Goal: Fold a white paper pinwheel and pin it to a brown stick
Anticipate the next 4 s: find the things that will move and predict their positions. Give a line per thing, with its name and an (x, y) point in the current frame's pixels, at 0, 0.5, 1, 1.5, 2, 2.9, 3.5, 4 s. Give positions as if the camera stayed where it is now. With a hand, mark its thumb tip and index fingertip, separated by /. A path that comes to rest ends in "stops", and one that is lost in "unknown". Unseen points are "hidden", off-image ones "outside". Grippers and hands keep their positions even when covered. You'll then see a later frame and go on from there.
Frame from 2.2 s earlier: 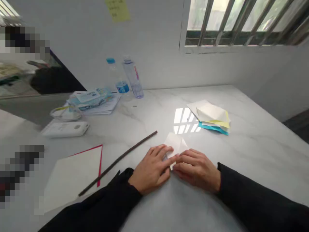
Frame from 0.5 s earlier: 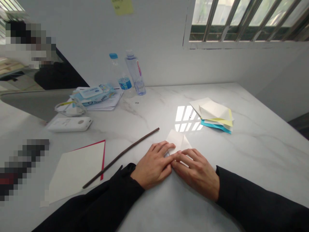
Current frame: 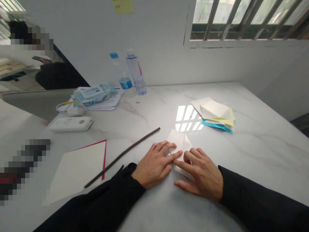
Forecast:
white folded paper sheet: (179, 150) (180, 151) (183, 153) (183, 153) (181, 151) (184, 153) (187, 182) (193, 202)
left hand: (168, 165)/(183, 153) (167, 164)/(183, 153) (166, 162)/(183, 151) (167, 161)/(183, 151) (168, 163)/(183, 153) (168, 163)/(183, 153) (178, 192)/(189, 183) (182, 201)/(193, 199)
right hand: (175, 182)/(175, 165) (179, 195)/(177, 177) (206, 157)/(197, 157) (209, 162)/(199, 161) (186, 172)/(175, 168) (189, 181)/(178, 175) outside/(188, 211) outside

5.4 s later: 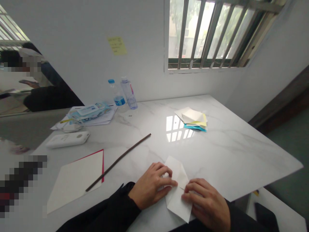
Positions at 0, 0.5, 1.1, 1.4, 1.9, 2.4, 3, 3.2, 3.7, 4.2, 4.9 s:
white folded paper sheet: (178, 188) (168, 156) (170, 156) (170, 155) (171, 156) (169, 155) stops
left hand: (172, 188)/(179, 187) (165, 159)/(171, 159) (164, 159)/(171, 158) (164, 160)/(172, 158) (166, 161)/(171, 157) (165, 162)/(170, 159) (163, 166)/(172, 158) (163, 166)/(173, 157) (160, 166)/(170, 160) (164, 166)/(173, 157) (164, 166)/(171, 159)
right hand: (189, 199)/(182, 199) (177, 163)/(174, 164) (179, 165)/(178, 167) (178, 163)/(179, 165) (173, 169)/(167, 165) (173, 168)/(164, 167) (170, 167)/(165, 168) (170, 165)/(166, 167) (170, 165)/(166, 162) (180, 164)/(180, 161) (179, 159)/(181, 159)

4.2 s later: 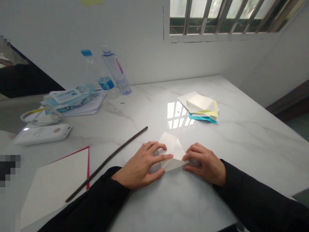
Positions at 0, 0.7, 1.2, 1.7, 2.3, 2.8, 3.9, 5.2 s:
left hand: (163, 169)/(174, 159) (163, 170)/(173, 160) (163, 170)/(173, 158) (162, 170)/(172, 158) (164, 172)/(172, 164) (164, 173)/(172, 166) (163, 172)/(173, 162) (167, 165)/(174, 163)
right hand: (183, 167)/(183, 163) (182, 161)/(184, 161) (179, 162)/(174, 161) (179, 162)/(173, 161) (180, 162)/(174, 162) (180, 163)/(175, 164) (181, 162)/(176, 159) (190, 169)/(190, 170)

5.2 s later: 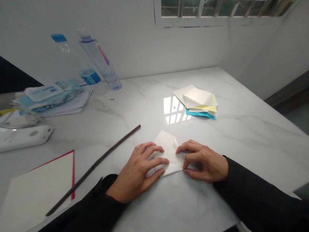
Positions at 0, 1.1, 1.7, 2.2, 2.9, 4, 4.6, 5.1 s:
left hand: (162, 168)/(169, 165) (162, 169)/(171, 164) (158, 164)/(163, 164) (160, 167)/(164, 164) (162, 172)/(165, 164) (161, 172)/(169, 159) (158, 165)/(163, 162) (162, 167)/(164, 162)
right hand: (187, 171)/(187, 172) (181, 170)/(176, 168) (181, 171)/(174, 167) (182, 172)/(173, 167) (182, 172)/(173, 167) (176, 176)/(166, 166) (182, 144)/(175, 135) (170, 148)/(162, 142)

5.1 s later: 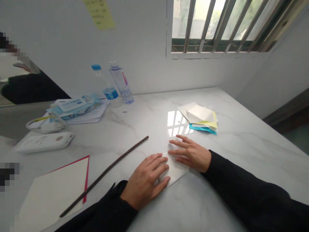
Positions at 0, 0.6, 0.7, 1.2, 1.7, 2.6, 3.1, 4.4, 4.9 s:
left hand: (168, 176)/(170, 171) (168, 175)/(170, 171) (169, 174)/(171, 171) (173, 174)/(171, 171) (174, 173)/(171, 172) (173, 175)/(171, 172) stops
right hand: (176, 159)/(169, 152) (182, 156)/(176, 149) (181, 156)/(175, 147) (182, 172)/(169, 146) (188, 171)/(173, 144) (185, 165)/(183, 157) (176, 152)/(178, 143) (176, 148)/(171, 142) (189, 168)/(187, 152)

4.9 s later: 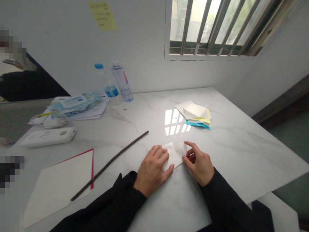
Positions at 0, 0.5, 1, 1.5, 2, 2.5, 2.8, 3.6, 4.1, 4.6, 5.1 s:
left hand: (172, 165)/(170, 161) (172, 165)/(170, 162) (179, 174)/(174, 165) (174, 172)/(173, 165) (175, 170)/(174, 163) (175, 170)/(174, 164) (175, 171)/(175, 163) (173, 171)/(175, 164) stops
right hand: (185, 157)/(184, 144) (185, 161)/(186, 143) (185, 151)/(181, 138) (183, 150)/(180, 149) (185, 151)/(179, 148) (184, 149)/(175, 146) (184, 152)/(175, 149) (183, 150)/(173, 146) (186, 152)/(176, 145) (186, 148)/(179, 144) (185, 146)/(179, 140)

